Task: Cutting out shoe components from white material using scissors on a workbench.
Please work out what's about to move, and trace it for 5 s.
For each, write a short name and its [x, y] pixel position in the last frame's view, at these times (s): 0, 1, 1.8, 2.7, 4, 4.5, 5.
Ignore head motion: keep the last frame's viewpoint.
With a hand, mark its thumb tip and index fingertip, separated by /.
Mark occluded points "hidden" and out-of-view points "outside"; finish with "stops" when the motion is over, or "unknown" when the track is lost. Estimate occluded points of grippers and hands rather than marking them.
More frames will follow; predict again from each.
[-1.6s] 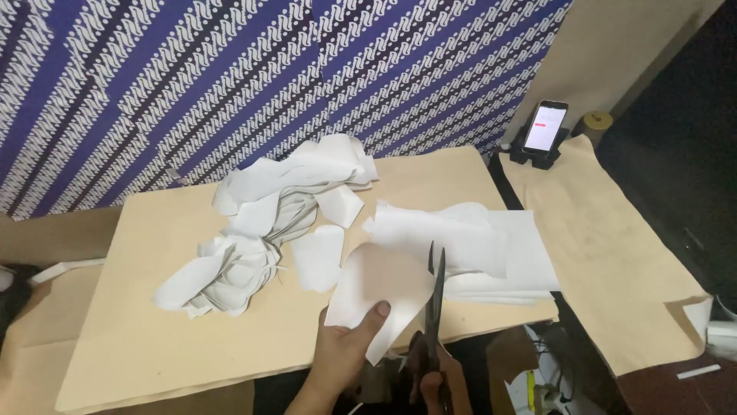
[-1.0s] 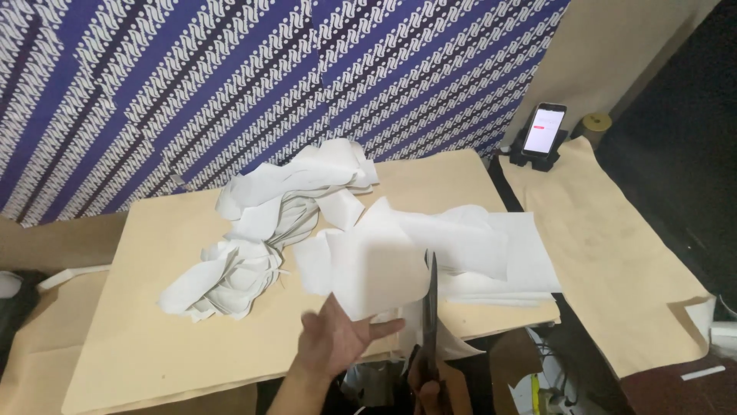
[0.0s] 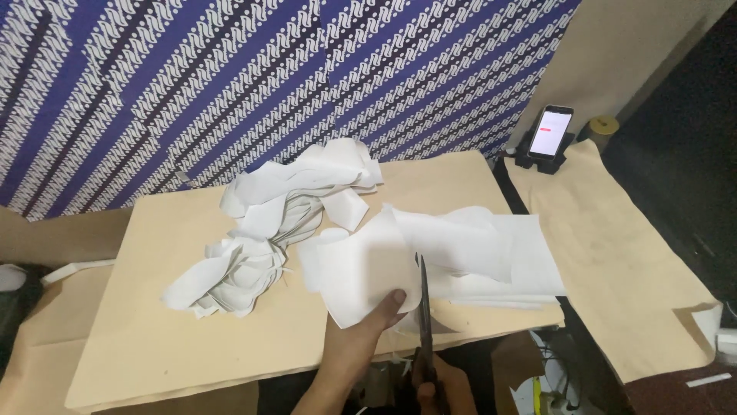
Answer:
large black scissors: [425, 340] [436, 337] [430, 340] [427, 342] [434, 327] [435, 323] [433, 321]
rounded white fabric piece: [365, 267] [392, 277] [402, 258] [401, 263] [411, 280] stops
left hand: [401, 292]/[379, 264] [410, 314]/[402, 266] [424, 279]/[415, 253] [417, 292]/[409, 244] [421, 289]/[419, 239] [425, 293]/[424, 244] [422, 286]/[423, 244]
right hand: [414, 363]/[415, 376] [441, 373]/[421, 363] [423, 365]/[407, 383] [418, 363]/[420, 377] [424, 352]/[420, 357] [430, 359]/[420, 366] [424, 334]/[427, 332]

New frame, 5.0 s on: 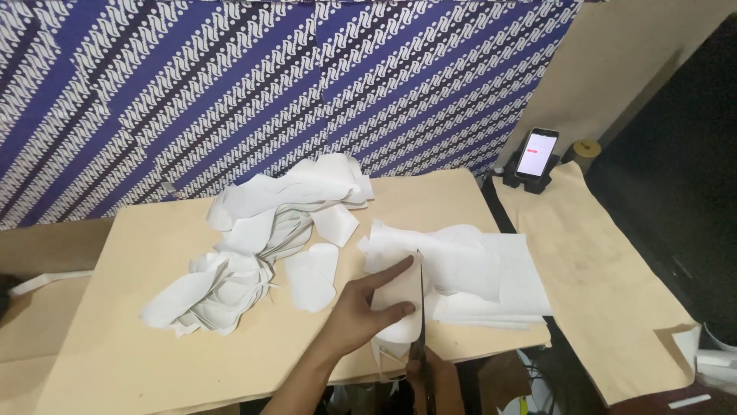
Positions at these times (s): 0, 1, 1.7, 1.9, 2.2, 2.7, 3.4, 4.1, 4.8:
large black scissors: [420, 337] [408, 352] [409, 354] [437, 353] [462, 362] [452, 356] [466, 365] [471, 328] [487, 328]
rounded white fabric piece: [398, 294] [344, 325] [341, 316] [312, 263] [292, 280] [306, 275] stops
white fabric sheet: hidden [401, 310] [401, 310] [401, 310] [401, 310] [401, 310] [401, 310] [429, 368] [335, 264]
left hand: [410, 303]/[411, 261] [356, 314]/[388, 314] [354, 309]/[379, 301] [322, 274]/[316, 247] [285, 269]/[301, 265] [333, 275]/[349, 252] [378, 260]/[376, 249] outside/[457, 405] [379, 283]/[363, 263]
right hand: [411, 350]/[414, 348] [409, 350]/[408, 394] [413, 386]/[418, 393] [432, 381]/[429, 378] [454, 381]/[456, 405] [440, 389]/[455, 388] [453, 399]/[470, 396] [432, 341]/[434, 338] [464, 349]/[465, 338]

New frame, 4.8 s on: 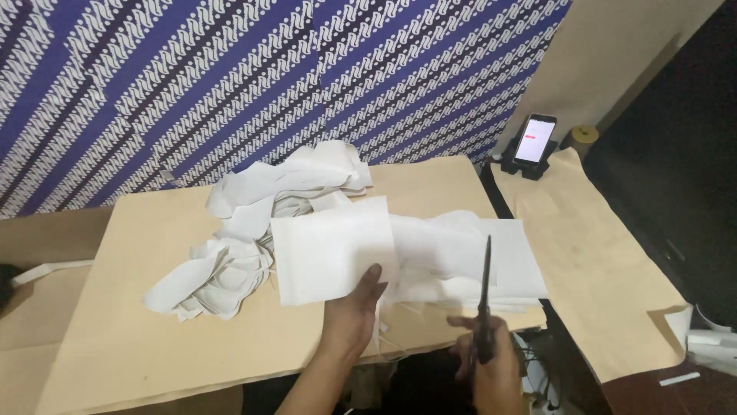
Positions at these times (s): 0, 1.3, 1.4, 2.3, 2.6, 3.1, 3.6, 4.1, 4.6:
large black scissors: [484, 314] [426, 330] [426, 330] [427, 332] [426, 329] [430, 328] [427, 325] [436, 331] [436, 328]
white fabric sheet: [334, 251] [360, 260] [360, 260] [360, 263] [361, 262] [374, 281] [372, 280] [385, 292] [380, 292]
left hand: [377, 270]/[361, 251] [412, 280]/[395, 265] [412, 281]/[396, 268] [414, 283]/[404, 274] [414, 282]/[397, 265] [407, 292]/[385, 278] [403, 290]/[381, 275] [411, 308]/[386, 296] [408, 315]/[389, 301]
right hand: [461, 334]/[462, 324] [429, 377]/[413, 336] [431, 379]/[420, 334] [419, 354]/[409, 366] [421, 360]/[410, 360] [426, 333]/[414, 322] [419, 347]/[405, 343] [430, 341]/[425, 326] [431, 342]/[415, 334]

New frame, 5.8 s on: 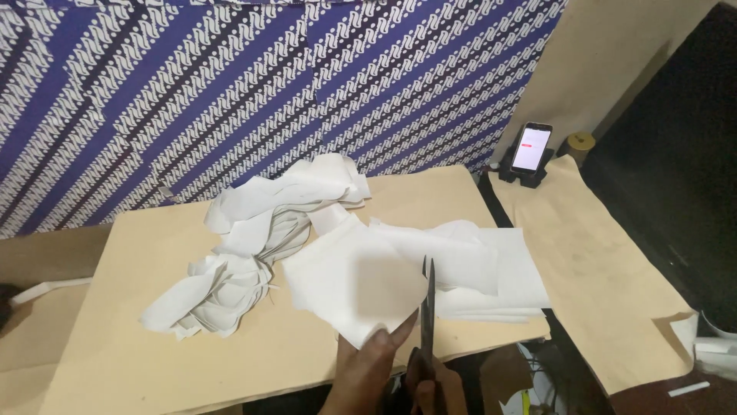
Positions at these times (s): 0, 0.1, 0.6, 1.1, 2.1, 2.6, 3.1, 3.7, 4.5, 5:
large black scissors: [426, 340] [419, 343] [423, 344] [423, 352] [425, 349] [426, 347] [422, 351] [420, 350] [418, 356] [420, 357]
white fabric sheet: [357, 280] [348, 278] [349, 278] [351, 261] [384, 268] [388, 271] [400, 258] [402, 255] [411, 267] [411, 275]
left hand: [382, 326]/[374, 289] [399, 314]/[384, 286] [398, 313]/[382, 288] [387, 313]/[385, 288] [385, 317]/[386, 299] [386, 320]/[381, 285] [406, 309]/[316, 269] [398, 312]/[407, 321] [406, 314]/[384, 262] [404, 315]/[394, 251]
right hand: [423, 369]/[408, 386] [415, 372]/[401, 384] [419, 382]/[405, 388] [422, 386]/[417, 398] [429, 375]/[415, 345] [430, 378]/[407, 378] [422, 388]/[406, 400] [420, 393]/[404, 370] [420, 393]/[404, 396] [414, 386]/[413, 401]

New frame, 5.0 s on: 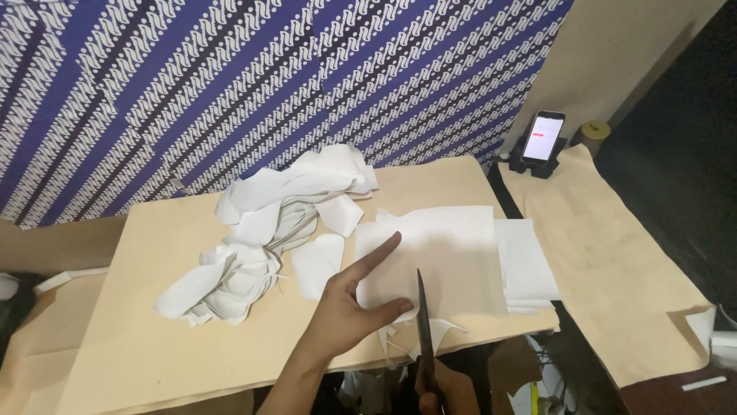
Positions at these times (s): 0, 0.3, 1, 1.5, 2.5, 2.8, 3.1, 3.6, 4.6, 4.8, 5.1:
large black scissors: [426, 346] [428, 350] [432, 350] [438, 347] [428, 344] [421, 344] [420, 341] [421, 343] [479, 353] [481, 355] [490, 357]
white fabric sheet: [415, 263] [416, 272] [416, 291] [416, 298] [363, 299] [364, 309] [369, 315] [371, 321] [313, 270] stops
left hand: [408, 303]/[398, 240] [411, 303]/[406, 239] [415, 309]/[410, 251] [426, 316]/[424, 258] [379, 281]/[387, 269] [395, 287]/[366, 300] [400, 294]/[364, 303] [382, 294]/[346, 306] [432, 281]/[400, 265] [420, 278]/[400, 262] [372, 272]/[375, 274]
right hand: [419, 374]/[418, 389] [421, 363]/[422, 391] [424, 367]/[421, 386] [434, 359]/[422, 345] [424, 363]/[415, 374] [421, 367]/[407, 365] [421, 348]/[418, 376] [410, 372]/[415, 377] [466, 385]/[478, 380] [474, 389]/[494, 383] [469, 379]/[478, 381]

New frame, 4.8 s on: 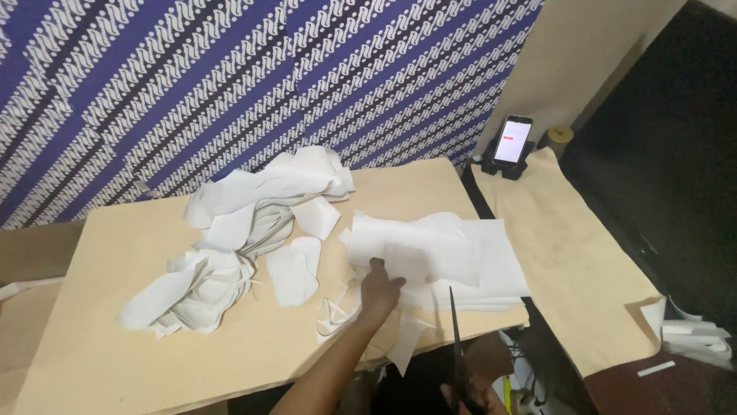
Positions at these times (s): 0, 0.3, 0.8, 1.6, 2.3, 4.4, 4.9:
large black scissors: [458, 353] [466, 355] [438, 285] [401, 358] [408, 344] hidden hidden
small rectangular white fabric piece: [403, 274] [387, 271] [377, 328] [286, 265] [315, 300] [296, 334] [325, 343]
left hand: [398, 279]/[378, 264] [350, 275]/[353, 277] [401, 365]/[399, 349] [358, 289]/[351, 248] [380, 317]/[377, 274] [379, 310]/[368, 262] [386, 330]/[388, 284]
right hand: [451, 387]/[471, 380] [447, 377]/[456, 378] [408, 307]/[430, 305] [386, 372]/[389, 375] [387, 376]/[396, 354] unknown

